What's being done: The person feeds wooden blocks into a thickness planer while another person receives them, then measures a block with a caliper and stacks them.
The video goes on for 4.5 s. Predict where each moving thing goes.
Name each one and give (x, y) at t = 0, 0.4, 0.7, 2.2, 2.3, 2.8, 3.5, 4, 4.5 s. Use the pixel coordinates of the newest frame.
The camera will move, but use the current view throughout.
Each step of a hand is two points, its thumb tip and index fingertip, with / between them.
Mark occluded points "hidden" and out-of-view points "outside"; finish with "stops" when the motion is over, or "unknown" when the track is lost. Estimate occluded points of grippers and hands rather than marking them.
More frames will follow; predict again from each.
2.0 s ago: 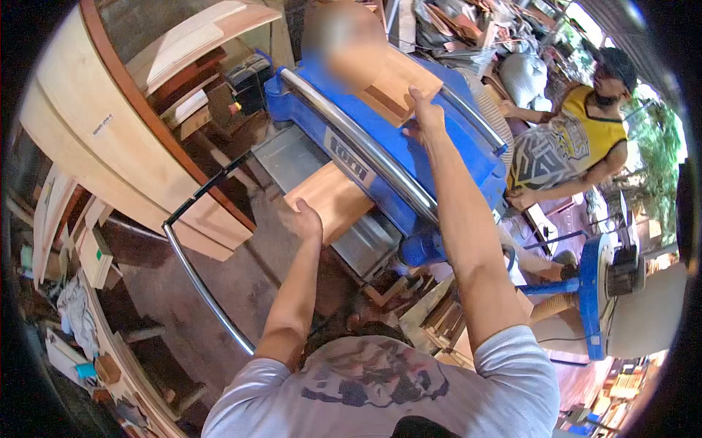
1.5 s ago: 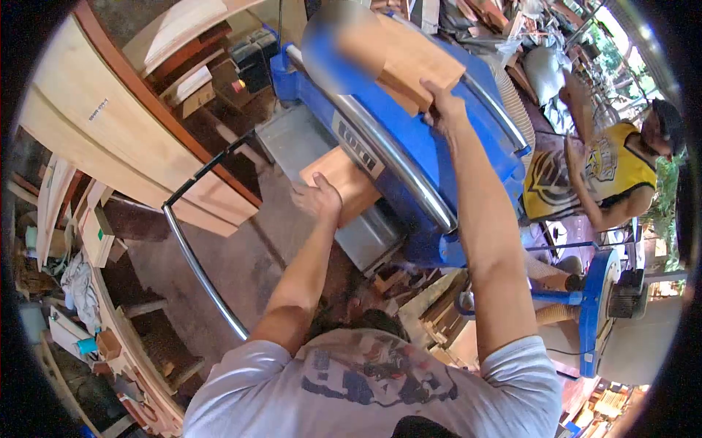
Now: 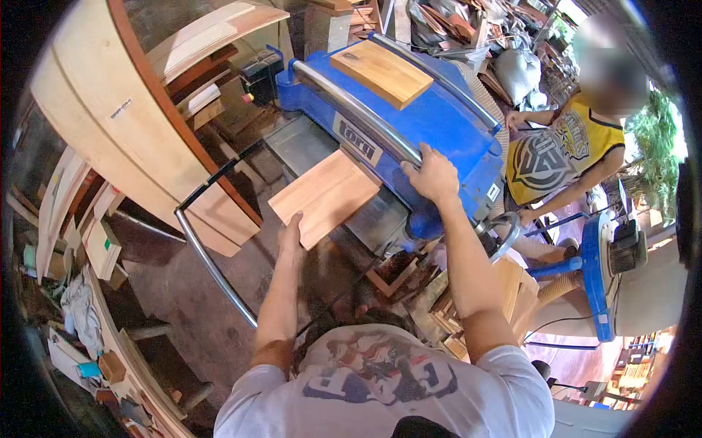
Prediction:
pinkish-tan wooden block: (325, 197) (331, 193) (334, 191) (349, 177) (349, 174) hidden hidden hidden hidden
yellowish wooden block with a dark knot: (382, 72) (382, 72) (382, 72) (400, 91) (397, 94) (400, 97) (456, 74) (296, 220) (334, 191)
left hand: (301, 212)/(295, 213) (314, 198)/(299, 205) (307, 194)/(296, 204) (346, 180)/(338, 178) (354, 159)/(359, 162) (369, 118)/(385, 123) (373, 226)/(375, 198) (274, 251)/(271, 242) (307, 191)/(296, 192)
right hand: (406, 166)/(424, 149) (405, 159)/(424, 147) (408, 149)/(423, 141) (418, 126)/(438, 98) (416, 135)/(435, 107) (425, 110)/(436, 115) (487, 89)/(499, 90) (339, 278)/(339, 272) (400, 303)/(405, 297)

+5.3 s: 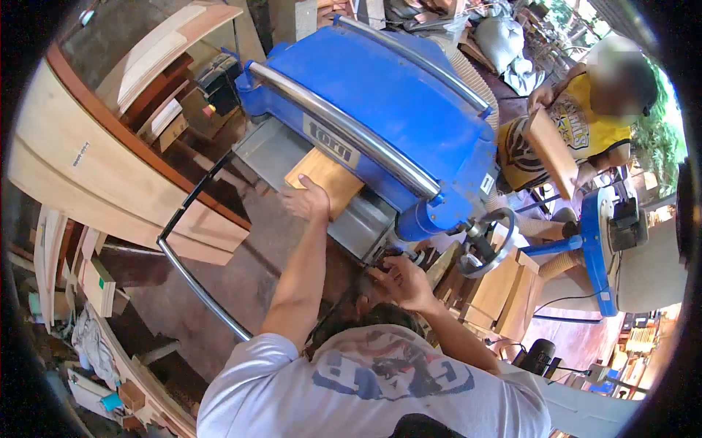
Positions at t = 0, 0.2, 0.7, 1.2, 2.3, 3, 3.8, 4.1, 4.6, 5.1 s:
yellowish wooden block with a dark knot: (325, 181) (327, 178) (504, 285) stops
left hand: (300, 176)/(278, 190) (298, 176)/(283, 185) (228, 296)/(197, 298) (225, 302)/(203, 299) (224, 304)/(204, 302) (221, 302)/(206, 300) (224, 299)/(208, 303) (222, 296)/(207, 299) (220, 297)/(205, 300) (220, 299)/(215, 304)
right hand: (383, 277)/(387, 266) (407, 284)/(413, 272) (464, 272)/(485, 259) (449, 289)/(470, 275) (459, 278)/(480, 261) (458, 278)/(480, 260) (461, 277)/(480, 262) stops

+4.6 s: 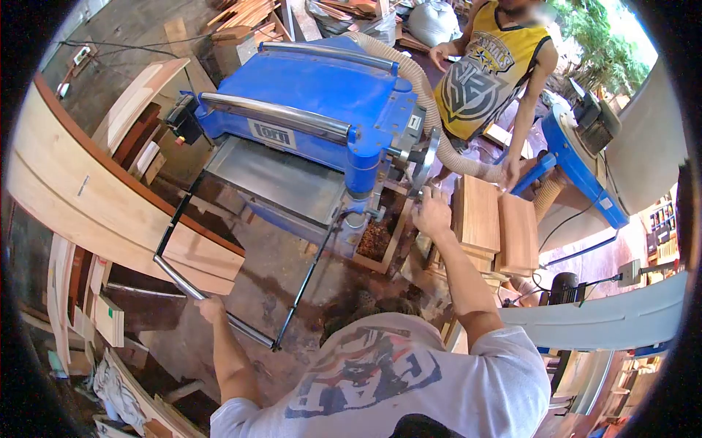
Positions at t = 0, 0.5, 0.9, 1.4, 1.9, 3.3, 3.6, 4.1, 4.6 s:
left hand: (210, 293)/(198, 300) (210, 294)/(208, 303) (211, 296)/(199, 300) (210, 296)/(199, 301) (210, 297)/(200, 301) (175, 316)/(173, 322) (69, 312)/(66, 314) (80, 273)/(77, 272) (136, 337)/(133, 334)
right hand: (418, 208)/(426, 190) (420, 206)/(428, 189) (420, 204)/(427, 190) (421, 206)/(427, 189) (418, 210)/(429, 187) (467, 155)/(489, 141) (403, 290)/(420, 275) (373, 386)/(391, 383) (372, 344)/(390, 340)

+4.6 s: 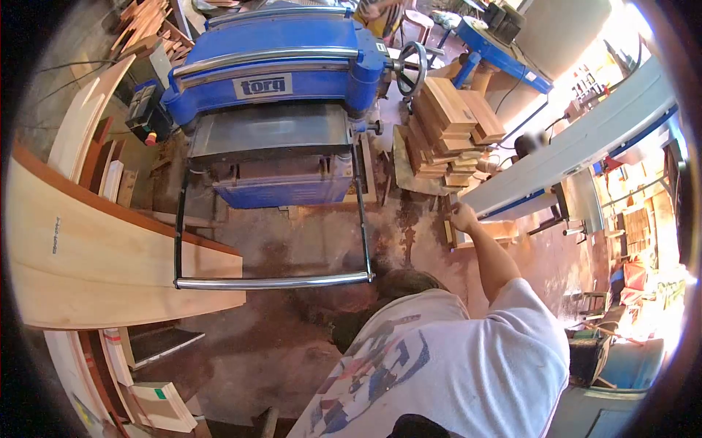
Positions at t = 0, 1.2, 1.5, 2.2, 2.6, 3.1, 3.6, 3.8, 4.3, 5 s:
yellowish wooden block with a dark knot: (448, 103) (457, 119) (477, 133) (459, 170) (459, 165) (463, 164) (463, 170) (461, 171) (458, 175) (453, 151)
steel combination square with yellow head: hidden (418, 185) (464, 143) (476, 177) (479, 169) (476, 168) (473, 180) (476, 179) (473, 188) (420, 225)
left hand: (219, 391)/(212, 392) (403, 222)/(392, 225) (448, 171)/(440, 170) (458, 197)/(453, 188) (461, 190)/(456, 180) (464, 187)/(456, 178) (460, 192)/(452, 204) (465, 189)/(458, 202) (461, 193)/(457, 207) (407, 239)/(410, 244)
right hand: (444, 217)/(450, 210) (476, 134)/(469, 135) (504, 152)/(494, 152) (506, 181)/(487, 186) (506, 183)/(490, 189) (510, 182)/(492, 186) (514, 183)/(494, 185) (512, 184)/(493, 187) (513, 189)/(491, 195) (497, 175)/(478, 176)

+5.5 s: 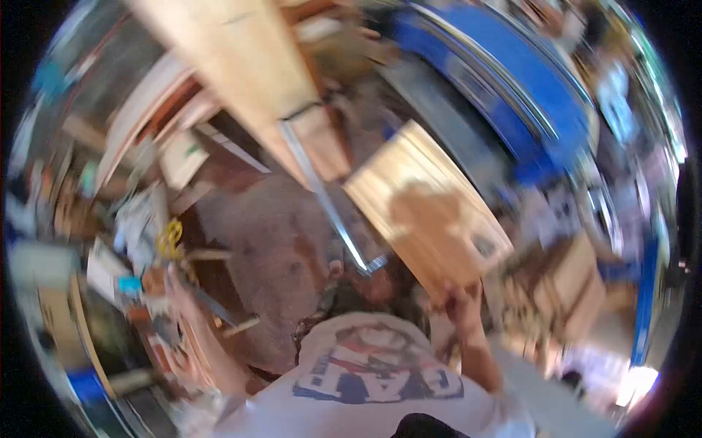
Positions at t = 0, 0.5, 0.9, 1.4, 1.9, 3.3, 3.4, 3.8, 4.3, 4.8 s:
pinkish-tan wooden block: (563, 276) (563, 276) (563, 276) (563, 276) (563, 276) (563, 276) (563, 276) (573, 269) (559, 285) (556, 302)
yellowish wooden block with a dark knot: (429, 212) (342, 165) (436, 167) (461, 149) (474, 144) (478, 131) stops
steel combination square with yellow head: (172, 246) (127, 109) (144, 93) (142, 90) (142, 90) hidden hidden hidden hidden hidden
left hand: (169, 266)/(175, 262) (137, 127)/(130, 131) (144, 96)/(142, 97) (137, 154)/(132, 154) (180, 219)/(174, 221) (327, 249)/(301, 236) (321, 255)/(296, 244) (335, 246)/(315, 233) (355, 252)/(343, 237) (400, 220)/(397, 204)
right hand: (448, 282)/(450, 263) (303, 211)/(319, 202) (391, 165)/(403, 169) (423, 146)/(418, 147) (450, 137)/(435, 145) (556, 273)/(550, 287) (552, 269)/(547, 277) (562, 271)/(558, 266) (545, 304)/(538, 303) (547, 327)/(542, 328)

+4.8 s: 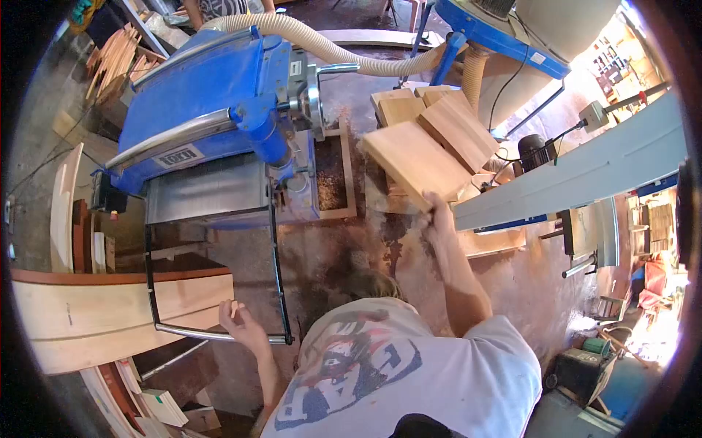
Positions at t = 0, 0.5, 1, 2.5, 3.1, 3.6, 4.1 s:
reddish-brown wooden block: (460, 130) (460, 130) (460, 130) (461, 135) (460, 128) (472, 133) (455, 88)
pinkish-tan wooden block: (416, 164) (293, 275) (192, 265) (199, 177) (199, 177) hidden hidden
left hand: (240, 307)/(227, 301) (248, 312)/(252, 291) (191, 295)/(192, 286) (223, 230)/(206, 249) (275, 273)/(256, 284) (282, 275)/(260, 280) (108, 294)/(134, 225)
right hand: (430, 193)/(428, 198) (363, 258)/(350, 249) (321, 272)/(323, 267) (481, 167)/(474, 168) (475, 148)/(471, 152) (497, 158)/(493, 159) (498, 139)/(493, 126)

